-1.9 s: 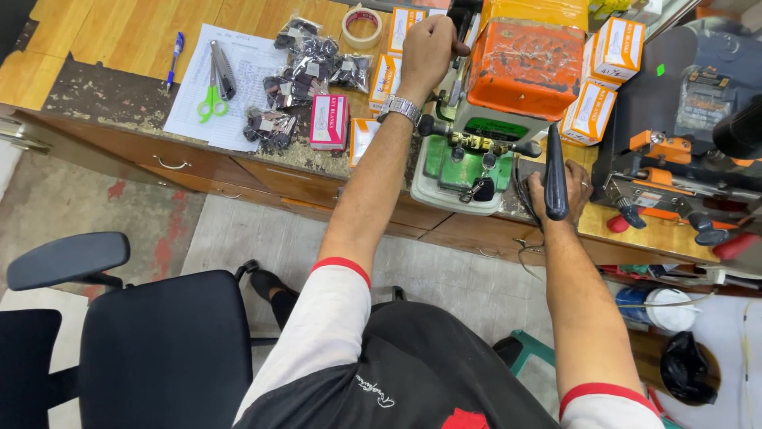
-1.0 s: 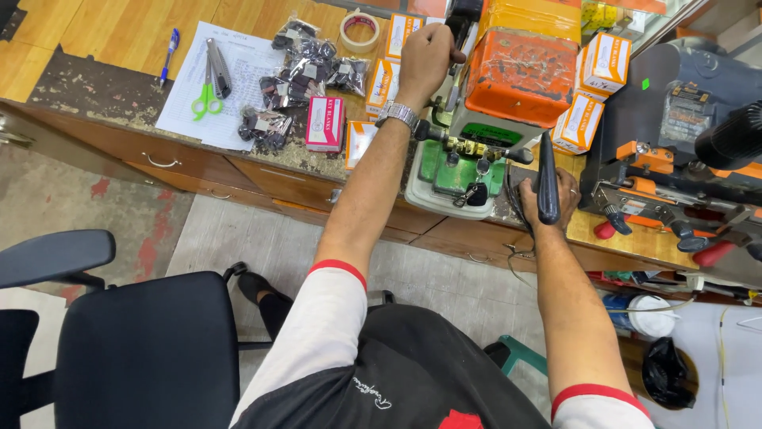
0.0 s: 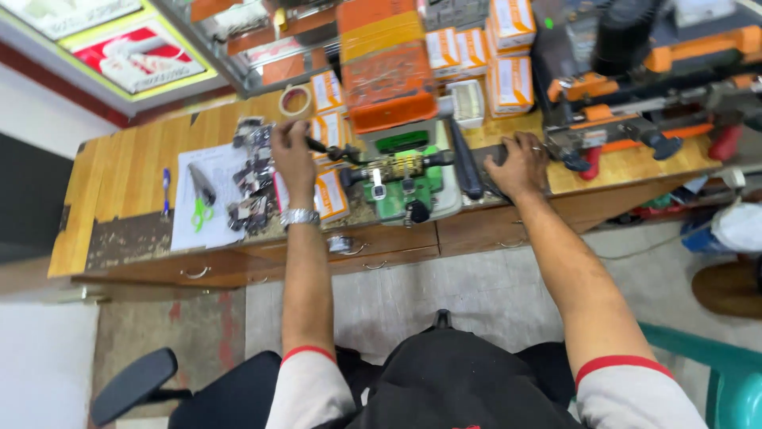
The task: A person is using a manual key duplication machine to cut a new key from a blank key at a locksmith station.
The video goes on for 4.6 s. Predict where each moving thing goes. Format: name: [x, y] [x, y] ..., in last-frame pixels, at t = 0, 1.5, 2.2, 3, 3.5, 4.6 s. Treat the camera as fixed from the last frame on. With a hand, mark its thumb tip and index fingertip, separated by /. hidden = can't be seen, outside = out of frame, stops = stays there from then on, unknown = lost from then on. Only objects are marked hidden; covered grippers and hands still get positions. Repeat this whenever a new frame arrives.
black plastic stool: [443, 319] [443, 319] [443, 319] [433, 333] [453, 330] [437, 338]
left hand: [300, 125]/[296, 121] [356, 369]/[334, 371] [352, 356]/[325, 353] [362, 327]/[328, 323] [382, 304]/[352, 295] [380, 286]/[365, 278]
right hand: [488, 156]/[501, 138] [426, 85]/[424, 77] [453, 303]/[447, 306] [440, 333]/[457, 316] [448, 306]/[454, 307] [469, 272]/[476, 264]

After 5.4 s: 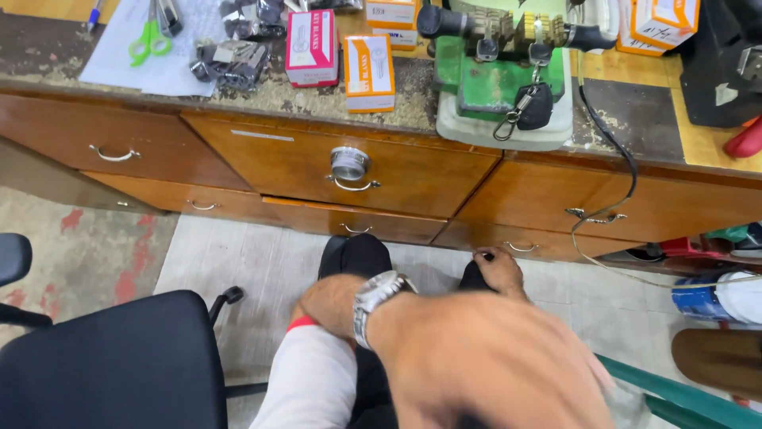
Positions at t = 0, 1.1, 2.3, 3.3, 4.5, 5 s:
black-headed key blank: [486, 46] [486, 46] hidden hidden [434, 242] [429, 255]
left hand: [484, 418]/[571, 370] [422, 56]/[422, 1] [414, 12]/[410, 11] outside/[392, 35] [435, 241]/[440, 238] [422, 224]/[426, 225]
right hand: [477, 255]/[475, 253] [493, 281]/[488, 263] [490, 46]/[499, 52] unknown

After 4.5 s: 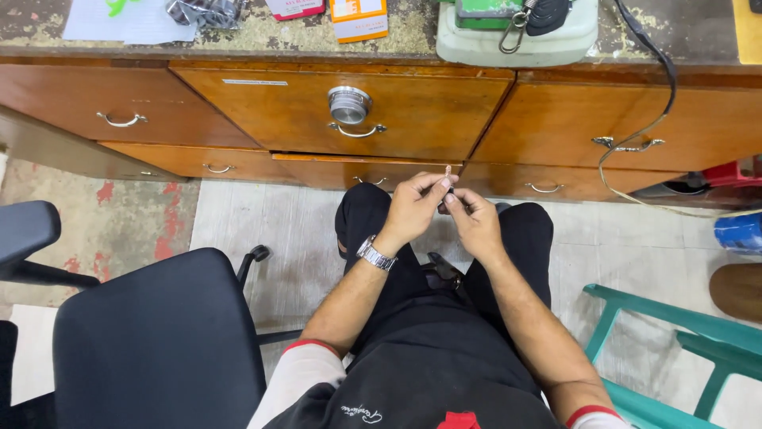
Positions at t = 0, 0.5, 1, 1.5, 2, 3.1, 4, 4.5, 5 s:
black-headed key blank: [448, 184] [444, 198] [457, 201] [456, 197] [456, 195] [468, 202] [456, 203] stops
left hand: [448, 181]/[454, 178] [434, 165]/[438, 166] [456, 199]/[465, 188] [456, 195]/[459, 190] [456, 197]/[461, 197] [453, 201]/[456, 188] [451, 200]/[451, 191] stops
right hand: [446, 196]/[438, 196] [446, 205]/[440, 211] [463, 207]/[455, 220] [469, 200]/[447, 217] [455, 203]/[439, 216] [473, 203]/[474, 196] [461, 211]/[456, 202] stops

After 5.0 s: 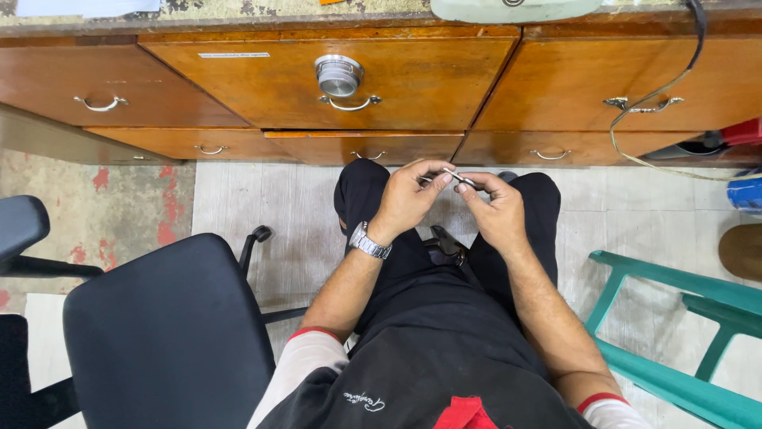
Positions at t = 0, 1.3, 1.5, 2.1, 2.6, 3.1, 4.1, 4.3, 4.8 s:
black-headed key blank: [462, 179] [455, 189] [459, 194] [456, 199] [455, 208] [454, 198] [457, 202] [455, 209] [461, 216]
left hand: [452, 175]/[453, 165] [454, 181]/[456, 177] [459, 185]/[463, 182] [457, 187]/[463, 187] [457, 196]/[467, 205] [452, 199]/[464, 196] [453, 204]/[463, 208] [453, 209]/[463, 215] [460, 217]/[471, 222]
right hand: [458, 186]/[457, 174] [462, 185]/[458, 180] [467, 184]/[463, 174] [464, 189]/[462, 180] [457, 193]/[451, 189] [468, 191]/[455, 184] [462, 199]/[457, 188] [460, 205]/[456, 194] [469, 213]/[464, 203]

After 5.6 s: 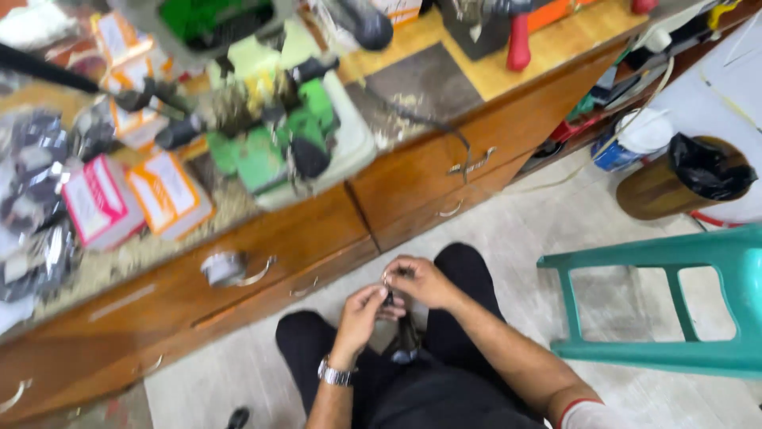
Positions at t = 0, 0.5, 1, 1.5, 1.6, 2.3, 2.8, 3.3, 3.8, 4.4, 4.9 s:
black-headed key blank: [388, 293] [521, 177] outside outside outside outside outside outside outside outside outside
left hand: [385, 289]/[395, 289] [516, 178]/[531, 187] outside/[624, 5] outside outside outside outside outside outside [558, 189]/[560, 208] [541, 281]/[543, 292]
right hand: [387, 278]/[384, 276] [552, 133]/[532, 139] outside outside outside outside outside outside outside outside outside

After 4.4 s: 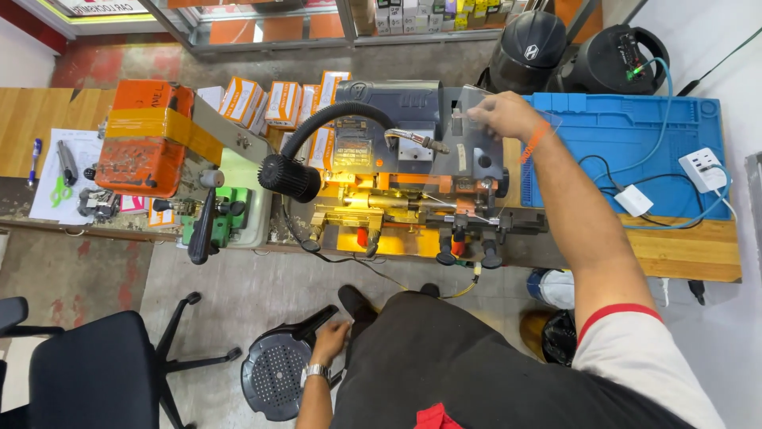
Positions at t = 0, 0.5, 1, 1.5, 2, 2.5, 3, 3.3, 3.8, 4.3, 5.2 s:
left hand: [350, 322]/[353, 330] [345, 356]/[348, 362] [345, 342]/[347, 345] [347, 350]/[348, 354] stops

